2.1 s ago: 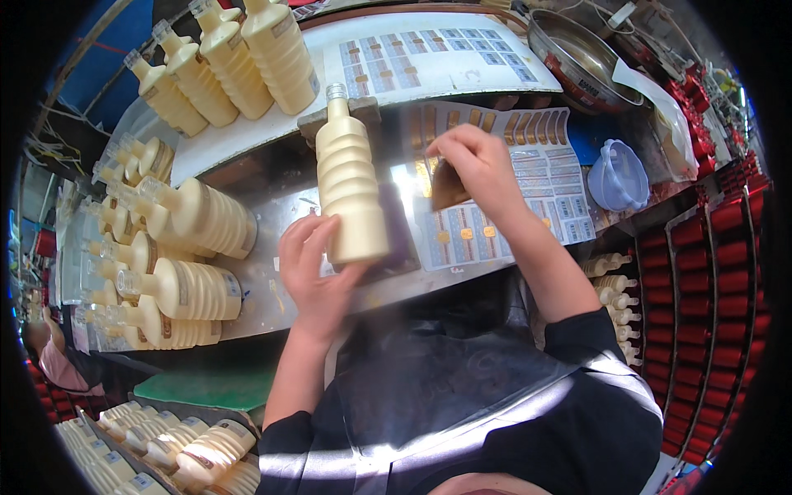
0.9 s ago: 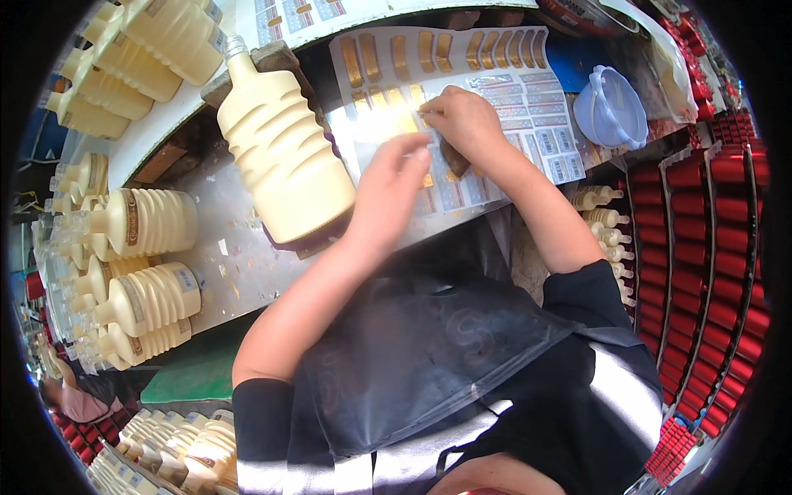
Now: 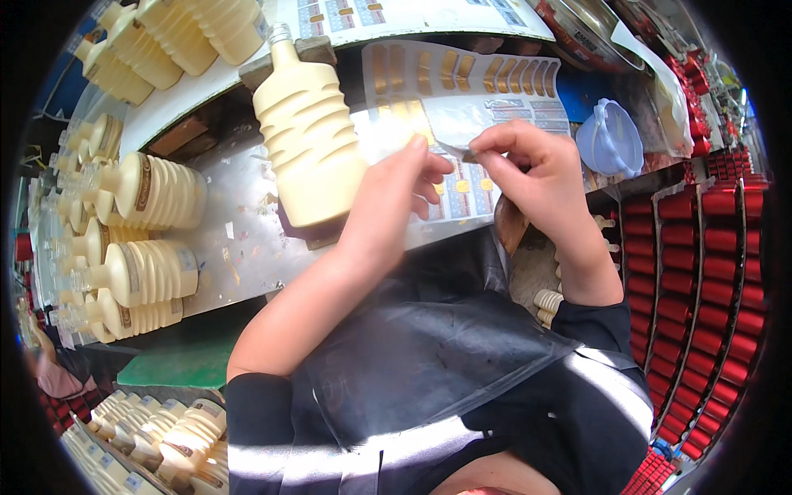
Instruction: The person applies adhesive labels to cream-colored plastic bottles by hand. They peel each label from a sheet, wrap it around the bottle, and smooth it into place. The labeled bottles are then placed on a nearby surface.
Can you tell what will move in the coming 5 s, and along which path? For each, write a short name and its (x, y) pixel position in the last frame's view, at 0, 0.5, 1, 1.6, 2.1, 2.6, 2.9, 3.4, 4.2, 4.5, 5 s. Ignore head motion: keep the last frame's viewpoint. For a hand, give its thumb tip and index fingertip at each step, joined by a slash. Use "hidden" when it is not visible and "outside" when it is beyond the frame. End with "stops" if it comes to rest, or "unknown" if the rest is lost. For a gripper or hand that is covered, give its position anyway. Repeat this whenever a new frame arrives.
gold label strip: (453, 150) (348, 172) (282, 89) (291, 89) (296, 88) (293, 88) (294, 88) (298, 88) (293, 90) stops
flat brown scraper: (510, 223) (464, 231) (368, 139) (377, 126) (373, 139) (370, 142) (372, 143) (378, 132) (368, 138) (367, 137) (372, 134)
left hand: (429, 144)/(440, 158) (335, 146)/(338, 135) (259, 98)/(261, 107) (249, 100)/(251, 98) (270, 88)/(275, 84) (291, 82)/(277, 87) (292, 84)/(276, 89) (290, 85)/(275, 89) (262, 88)/(279, 88) (279, 85)/(282, 88) (250, 89)/(280, 83)
right hand: (482, 157)/(474, 148) (415, 165)/(408, 149) (324, 71)/(337, 79) (332, 66)/(335, 70) (320, 70)/(316, 71) (318, 77)/(317, 72) (320, 75)/(317, 72) (325, 69)/(311, 72) (317, 69)/(320, 70) (308, 76)/(317, 73) (310, 69)/(319, 72)

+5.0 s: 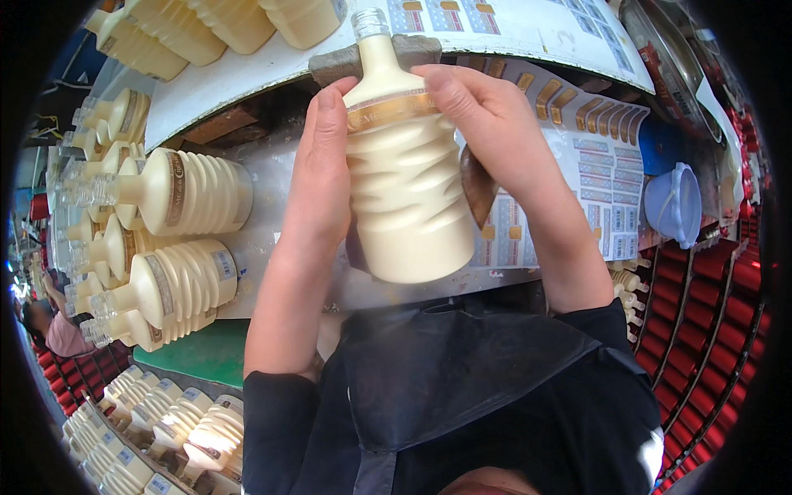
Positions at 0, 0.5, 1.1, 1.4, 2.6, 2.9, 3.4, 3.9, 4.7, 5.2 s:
flat brown scraper: (478, 183) (463, 184) (467, 183) (470, 183) (469, 188) (469, 188) (471, 187) (468, 188) (451, 97) (385, 160)
left hand: (324, 90)/(359, 81) (338, 97)/(363, 84) (345, 101)/(362, 95) (334, 106)/(361, 97) (373, 98)/(356, 87) (375, 97)/(354, 86) (376, 97)/(355, 86) (376, 98)/(353, 87) (372, 97)/(354, 87) (333, 93)/(354, 89)
right hand: (417, 85)/(414, 78) (405, 102)/(416, 85) (413, 99)/(422, 83) (416, 98)/(425, 82) (415, 89)/(409, 90) unknown

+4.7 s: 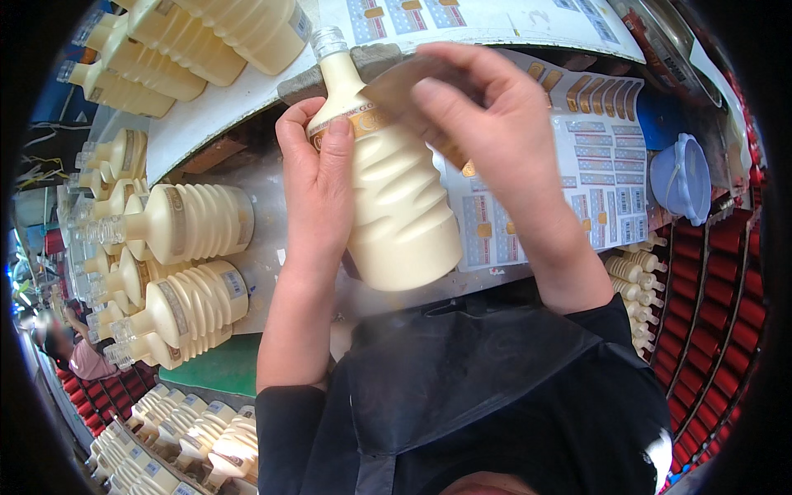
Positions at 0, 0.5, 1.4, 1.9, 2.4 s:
gold label strip: (360, 121) (368, 122) (371, 121) (374, 120) (375, 115)
flat brown scraper: (418, 101) (352, 178) (455, 148) (330, 188) (308, 161)
left hand: (339, 114)/(326, 105) (304, 116)/(330, 106) (314, 124)/(338, 104) (307, 133)/(326, 122) (286, 144)/(327, 120)
right hand: (427, 93)/(421, 67) (393, 153)/(365, 138) (421, 79)/(409, 80) (370, 173)/(336, 165) (337, 205)/(305, 188)

